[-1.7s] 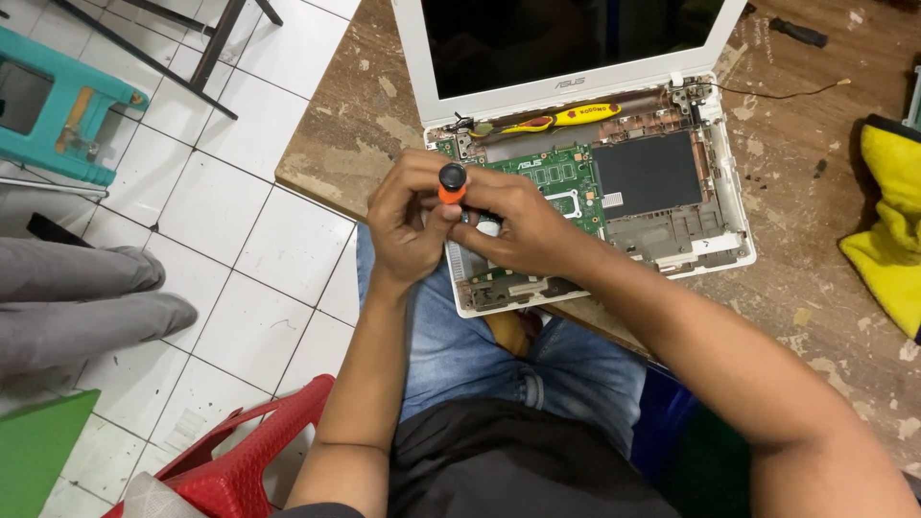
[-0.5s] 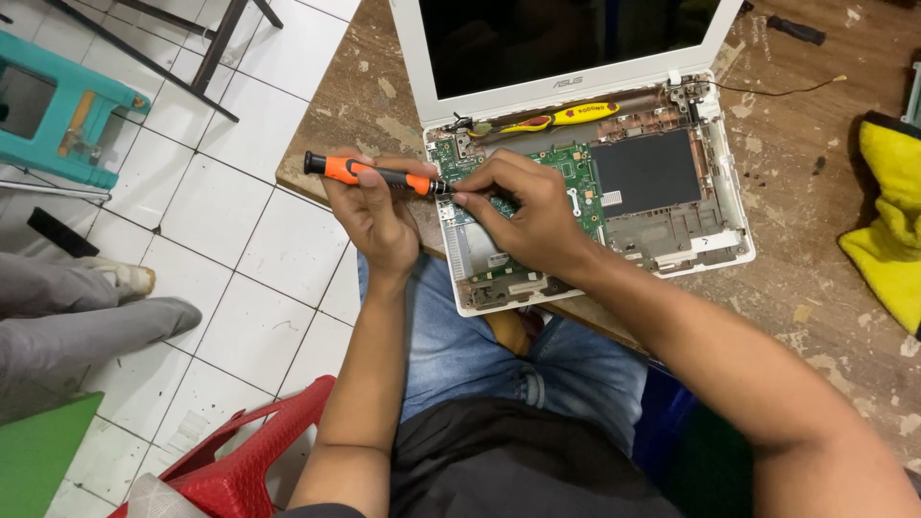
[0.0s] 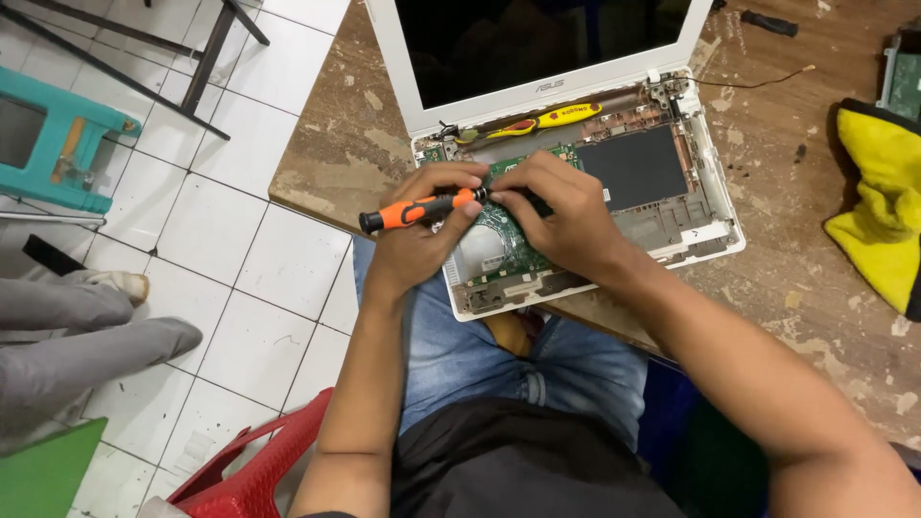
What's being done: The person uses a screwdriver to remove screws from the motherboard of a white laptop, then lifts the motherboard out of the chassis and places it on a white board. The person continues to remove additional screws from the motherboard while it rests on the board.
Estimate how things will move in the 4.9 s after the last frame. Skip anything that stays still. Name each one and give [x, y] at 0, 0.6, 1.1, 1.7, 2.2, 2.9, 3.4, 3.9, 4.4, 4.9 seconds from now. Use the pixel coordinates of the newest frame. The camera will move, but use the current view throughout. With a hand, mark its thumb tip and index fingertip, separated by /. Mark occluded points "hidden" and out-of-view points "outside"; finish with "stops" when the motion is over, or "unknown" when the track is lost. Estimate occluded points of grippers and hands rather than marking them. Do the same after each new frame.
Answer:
orange and black screwdriver: [426, 210] [556, 201] [632, 194] [636, 180] [608, 182] [608, 222] [607, 253] [626, 279] [634, 265] [635, 257]
left hand: [485, 201]/[481, 185] [527, 227]/[521, 191] [537, 229]/[532, 192] [537, 230]/[530, 197] [539, 227]/[528, 200] [522, 212]/[508, 185] [474, 182]/[415, 125] [461, 187]/[431, 132] [430, 216]/[417, 138] [413, 225]/[403, 149]
right hand: [497, 186]/[492, 187] [624, 183]/[625, 181] [723, 189]/[727, 187] [755, 182]/[750, 160] [640, 200]/[632, 167] [588, 265]/[584, 197] [604, 263]/[592, 207] [587, 255]/[587, 231] [584, 254]/[588, 222] [586, 236]/[588, 219]

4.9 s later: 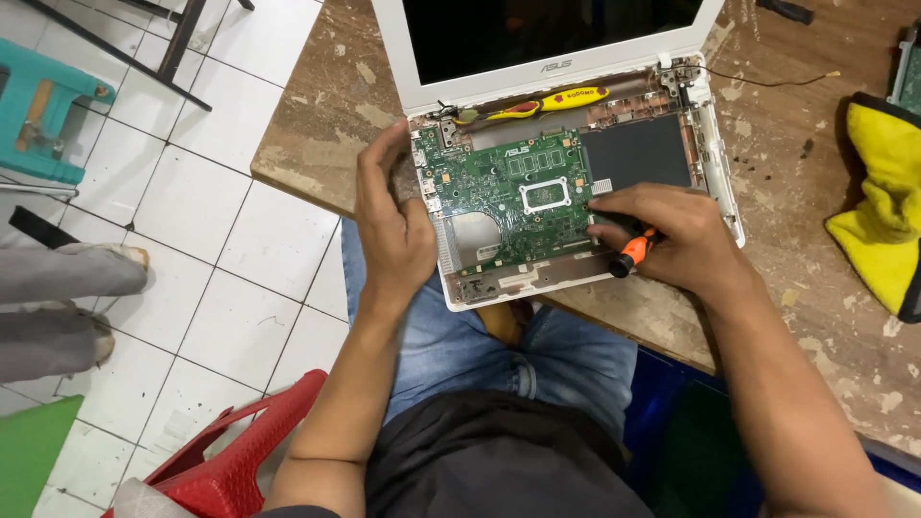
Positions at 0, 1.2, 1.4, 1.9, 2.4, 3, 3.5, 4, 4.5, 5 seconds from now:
orange and black screwdriver: [636, 249] [625, 232] [623, 231] [615, 243] [617, 250] [628, 247] [623, 234] [634, 204] [572, 237] [697, 240]
left hand: [406, 209]/[397, 127] [453, 226]/[413, 143] [453, 226]/[413, 142] [456, 221]/[415, 131] [455, 216]/[421, 140] [471, 219]/[460, 138] [489, 231]/[484, 169] [544, 290]/[538, 225] [540, 297]/[535, 237] [545, 297]/[538, 221]
right hand: [587, 226]/[589, 208] [593, 207]/[592, 209] [591, 209]/[591, 209] [606, 238]/[585, 210] [579, 247]/[585, 210] [576, 264]/[591, 207] [606, 231]/[597, 200] [625, 220]/[626, 202] [551, 246]/[569, 218] [695, 240]/[838, 220]

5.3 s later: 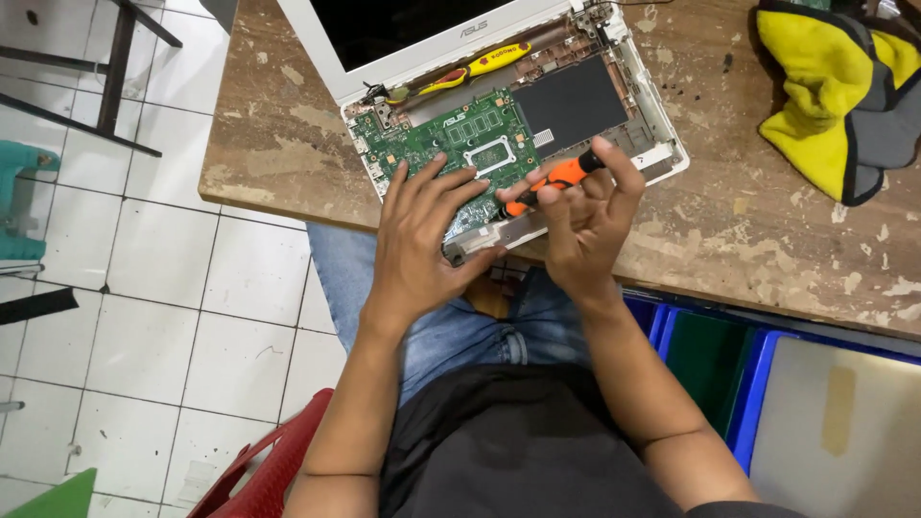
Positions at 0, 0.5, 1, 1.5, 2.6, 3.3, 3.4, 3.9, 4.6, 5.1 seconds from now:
orange and black screwdriver: [550, 183] [523, 201] [517, 198] [491, 220] [502, 216] [502, 197] [504, 201] [506, 206] stops
left hand: [507, 253]/[487, 182] [508, 251]/[485, 176] [458, 239]/[466, 161] [516, 249]/[541, 188] [548, 225]/[543, 197] [518, 218]/[520, 188] [524, 213]/[525, 194] [520, 213]/[521, 199] [528, 222]/[516, 201] [532, 227]/[516, 192]
right hand: [548, 190]/[600, 140] [507, 206]/[545, 169] [493, 193]/[503, 176] [453, 208]/[477, 226] [486, 206]/[509, 209] [498, 211]/[487, 199] [499, 218]/[500, 203] [487, 219]/[500, 200] [489, 214]/[499, 202] [498, 213]/[498, 199]

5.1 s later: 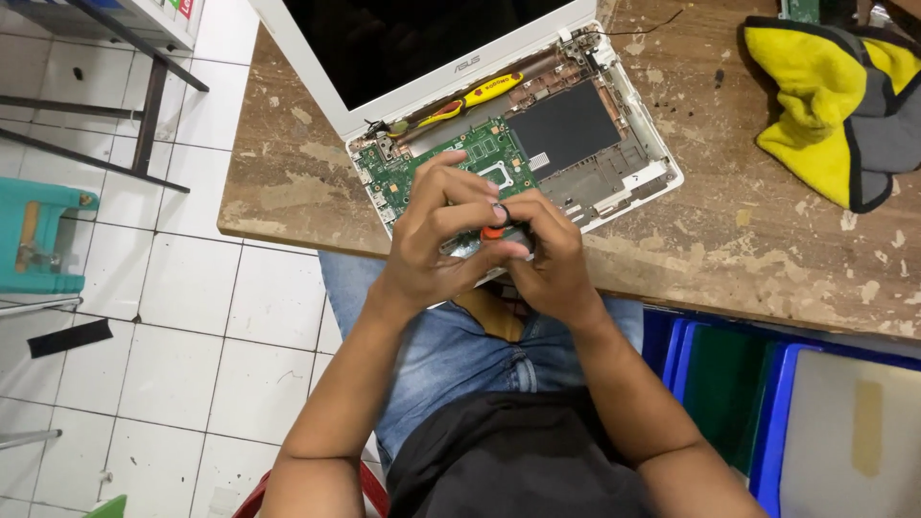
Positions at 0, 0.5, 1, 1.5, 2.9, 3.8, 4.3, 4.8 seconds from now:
left hand: [524, 247]/[506, 214] [519, 245]/[504, 209] [512, 246]/[507, 213] [512, 246]/[507, 208] [511, 245]/[505, 198] [534, 259]/[505, 193] [472, 259]/[524, 196] [475, 266]/[513, 195]

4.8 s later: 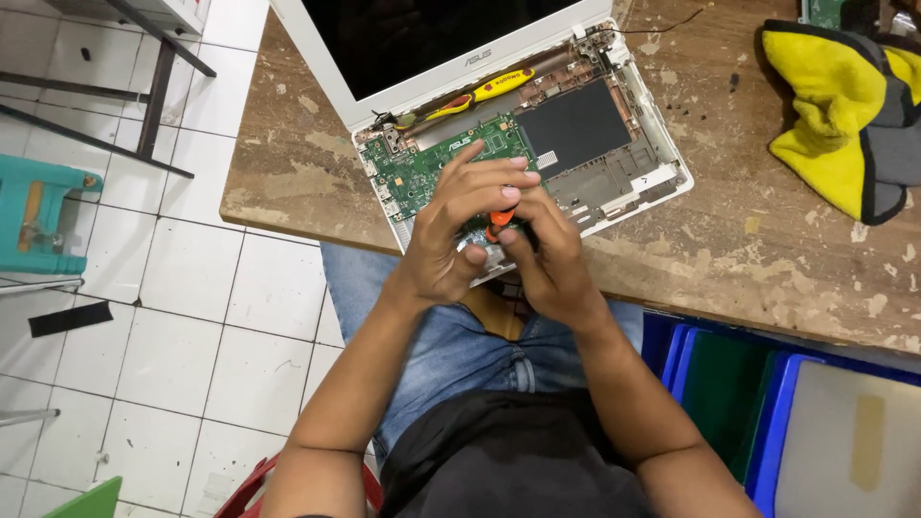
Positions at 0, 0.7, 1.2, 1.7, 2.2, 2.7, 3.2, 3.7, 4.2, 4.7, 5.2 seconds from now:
yellow toothbrush: [473, 95] [473, 95] [473, 95] [473, 95] [473, 95] [473, 95] [457, 103] [446, 112] [457, 93] [569, 101] [705, 108]
left hand: [480, 264]/[521, 193] [501, 261]/[523, 198] [504, 253]/[522, 196] [500, 248]/[521, 193] [490, 238]/[522, 199] [485, 225]/[510, 198] [493, 223]/[511, 201] [493, 220]/[508, 194] [497, 216]/[509, 192] [505, 216]/[510, 191] [528, 233]/[504, 203]
right hand: [504, 228]/[493, 215] [482, 243]/[498, 207] [490, 240]/[496, 211] [487, 242]/[491, 209] [504, 234]/[489, 222] [531, 139]/[517, 137] [486, 115]/[459, 93] [472, 107]/[444, 94] [485, 88]/[466, 80] [570, 123]/[565, 97] [706, 136]/[700, 88]

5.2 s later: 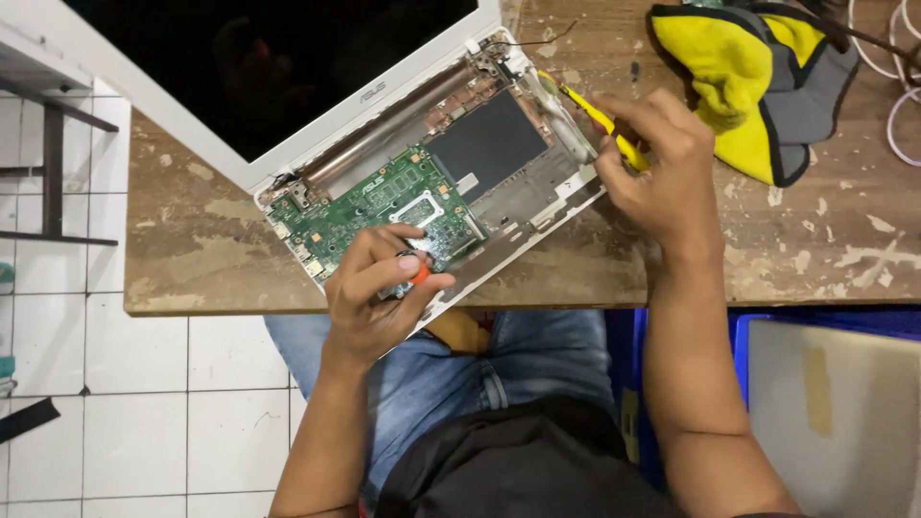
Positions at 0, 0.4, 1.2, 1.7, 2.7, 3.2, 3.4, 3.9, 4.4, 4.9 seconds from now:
orange and black screwdriver: [417, 272] [414, 269] [412, 274] [416, 266] [410, 264] [406, 267] [405, 263] [402, 272] [379, 267] [340, 258]
yellow toothbrush: [599, 121] [617, 104] [590, 140] stops
left hand: [452, 278]/[412, 264] [447, 274]/[402, 263] [381, 301]/[418, 250] [390, 295]/[419, 242] [411, 285]/[413, 244] [403, 290]/[409, 250] [409, 276]/[405, 248] [398, 287]/[402, 261] [368, 266]/[355, 241] [288, 274]/[248, 275]
right hand: [611, 140]/[594, 96] [621, 126]/[617, 108] [427, 275]/[436, 239] [422, 272]/[406, 261] [409, 280]/[413, 256] [414, 282]/[409, 263] [411, 288]/[400, 264] [405, 294]/[399, 263] [426, 256]/[395, 249] [431, 244]/[425, 238]

